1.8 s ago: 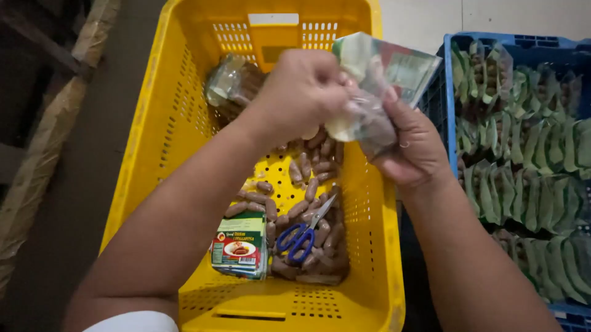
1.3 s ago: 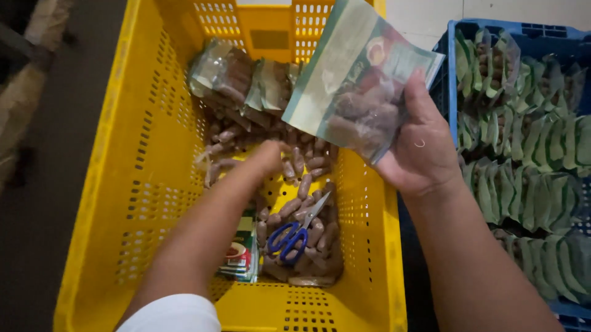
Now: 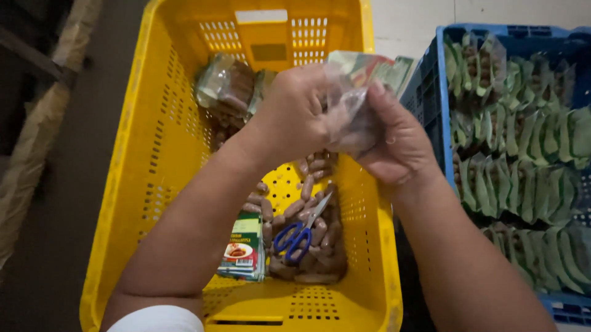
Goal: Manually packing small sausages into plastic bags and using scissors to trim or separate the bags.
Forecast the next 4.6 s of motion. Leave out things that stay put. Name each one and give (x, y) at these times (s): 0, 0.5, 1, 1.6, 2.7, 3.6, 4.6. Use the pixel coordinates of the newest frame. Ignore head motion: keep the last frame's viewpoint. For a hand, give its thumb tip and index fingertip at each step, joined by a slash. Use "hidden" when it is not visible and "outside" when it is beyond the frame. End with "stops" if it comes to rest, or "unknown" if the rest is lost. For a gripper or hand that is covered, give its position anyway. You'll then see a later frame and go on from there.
green-topped clear plastic bag: (365, 100) (373, 88) (369, 89) (357, 93) (379, 91) (361, 88) (365, 106)
left hand: (356, 104)/(349, 107) (299, 99)/(292, 108) (305, 163)/(293, 165) (282, 56)/(282, 43) (317, 140)/(320, 142) (267, 93)/(270, 88) (353, 101)/(331, 105)
right hand: (374, 85)/(356, 83) (424, 74)/(377, 55) (421, 77)/(371, 63) (428, 68)/(358, 58) (435, 83)/(390, 64) (414, 69)/(385, 49) (377, 77)/(350, 82)

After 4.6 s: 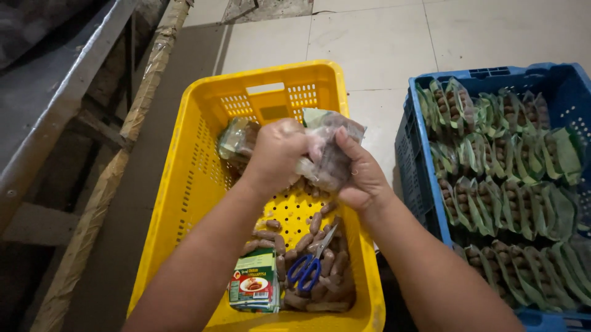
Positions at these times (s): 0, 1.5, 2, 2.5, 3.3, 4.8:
green-topped clear plastic bag: (331, 148) (329, 143) (320, 144) (318, 154) (280, 164) (254, 147)
right hand: (336, 126)/(320, 132) (348, 127)/(335, 131) (329, 141)/(319, 133) (340, 138)/(323, 136) (365, 113)/(353, 123) (307, 155)/(303, 149)

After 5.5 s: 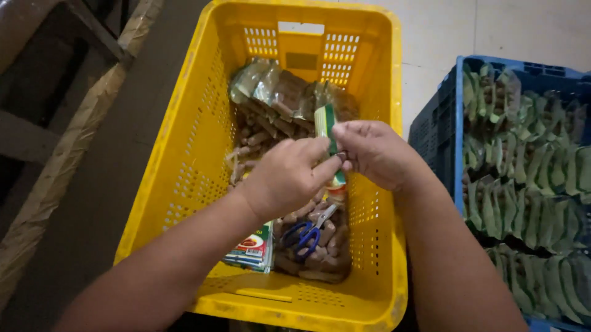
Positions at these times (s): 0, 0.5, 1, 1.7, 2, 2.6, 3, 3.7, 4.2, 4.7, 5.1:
green-topped clear plastic bag: (331, 152) (331, 142) (350, 131) (360, 121) (366, 112) (364, 130) (356, 129) (353, 133) (343, 133) (328, 125) (341, 116)
small brown sausage links: hidden hidden hidden hidden hidden hidden (312, 109) (345, 133) (338, 133) (332, 133) (334, 126)
left hand: (333, 172)/(342, 155) (327, 139)/(321, 120) (318, 118)/(317, 125) (287, 165)/(285, 152) (302, 152)/(291, 157) (294, 179)/(295, 172) (319, 113)/(312, 98) (342, 140)/(325, 142) (334, 145)/(334, 147) (310, 119)/(299, 133) (342, 134)/(333, 107)
right hand: (336, 131)/(325, 137) (333, 126)/(336, 120) (383, 113)/(382, 119) (393, 102)/(387, 89) (387, 100)/(380, 90) (378, 103)/(366, 96) (369, 113)/(357, 93) (347, 123)/(351, 99) (341, 114)/(338, 112) (391, 90)/(422, 62) (361, 111)/(352, 113)

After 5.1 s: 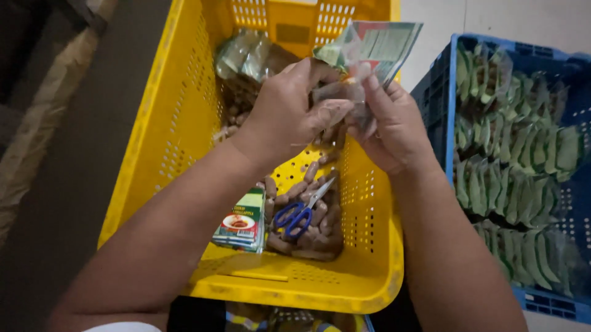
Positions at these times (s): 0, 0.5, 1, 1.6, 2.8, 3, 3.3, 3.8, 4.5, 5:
green-topped clear plastic bag: (371, 66) (365, 73) (355, 80) (430, 54) (397, 62) (382, 84) (406, 83) (439, 72) (430, 62) (391, 73)
small brown sausage links: (338, 94) (352, 110) (354, 121) (405, 90) (387, 107) (375, 121) (394, 115) (421, 107) (410, 104) (378, 111)
small brown sausage: hidden hidden hidden hidden (353, 68) (367, 93) hidden hidden hidden hidden
small brown sausage: hidden hidden hidden hidden hidden hidden hidden hidden (332, 116) (355, 57)
left hand: (347, 103)/(338, 73) (326, 109)/(313, 112) (313, 105)/(303, 109) (311, 131)/(319, 127) (335, 84)/(343, 77) (355, 106)/(356, 100) (388, 96)/(381, 108) (339, 90)/(346, 95) (334, 124)/(334, 127) (343, 80)/(344, 52)
right hand: (367, 78)/(355, 81) (372, 90)/(358, 90) (377, 95)/(329, 74) (423, 74)/(415, 54) (412, 70)/(400, 53) (408, 83)/(366, 74) (408, 68)/(390, 60) (485, 61)/(429, 46) (486, 54)/(428, 41) (451, 42)/(393, 45)

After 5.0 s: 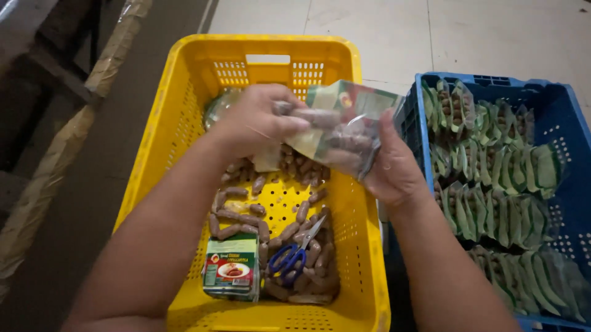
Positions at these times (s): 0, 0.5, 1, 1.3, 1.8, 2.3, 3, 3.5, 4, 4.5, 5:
green-topped clear plastic bag: (349, 127) (367, 127) (389, 109) (381, 110) (365, 117) (346, 128) (372, 121) (362, 125) (366, 128) (394, 112) (392, 113)
small brown sausage: (314, 118) (353, 124) hidden hidden hidden hidden hidden hidden hidden hidden hidden
small brown sausage: hidden hidden hidden hidden (276, 113) (329, 115) (358, 116) (339, 128) hidden hidden hidden
clear sausage casing scraps: (268, 157) (321, 160) (297, 155) (285, 152) (267, 148) (297, 161) (335, 154) (314, 150) (314, 146) (314, 141) (296, 137)
left hand: (306, 138)/(305, 114) (347, 112)/(339, 116) (303, 180)/(297, 185) (310, 186)/(302, 187) (285, 112)/(284, 96) (338, 127)/(337, 111) (347, 109)/(337, 113) (323, 123)/(317, 111) (352, 109)/(350, 123) (321, 106)/(330, 100) (318, 184)/(312, 185)
right hand: (394, 99)/(347, 103) (380, 111)/(356, 103) (430, 105)/(391, 85) (433, 103)/(389, 82) (426, 100)/(365, 88) (349, 123)/(334, 110) (385, 115)/(367, 98) (365, 118)/(349, 108) (369, 125)/(356, 111) (404, 112)/(391, 99) (435, 107)/(389, 91)

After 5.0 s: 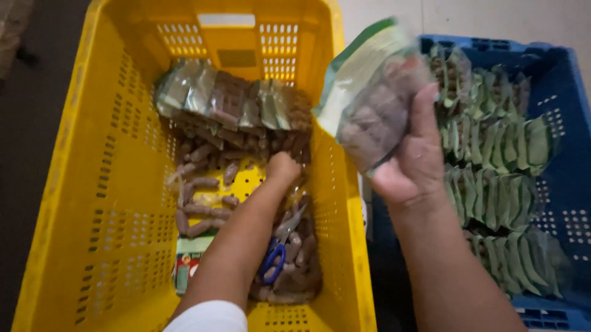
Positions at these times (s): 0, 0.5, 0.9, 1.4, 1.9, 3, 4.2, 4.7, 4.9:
green-topped clear plastic bag: (377, 94) (350, 101) (314, 121) (336, 124) (329, 113) (301, 117) (330, 156) (347, 130) (356, 124)
clear sausage casing scraps: (264, 124) (241, 120) (258, 154) (243, 134) (233, 120) (202, 112) outside hidden hidden
left hand: (298, 165)/(292, 166) (259, 82)/(262, 50) (291, 101)/(292, 83) (321, 109)/(313, 117) (240, 94)/(245, 87) (217, 63)/(206, 46) outside unknown
right hand: (432, 88)/(374, 64) (408, 84)/(369, 66) (358, 85)/(318, 87) (362, 95)/(322, 84) (370, 97)/(322, 77) (352, 87)/(311, 92) (362, 164)/(340, 131) (350, 139)/(349, 139) (388, 115)/(375, 120)

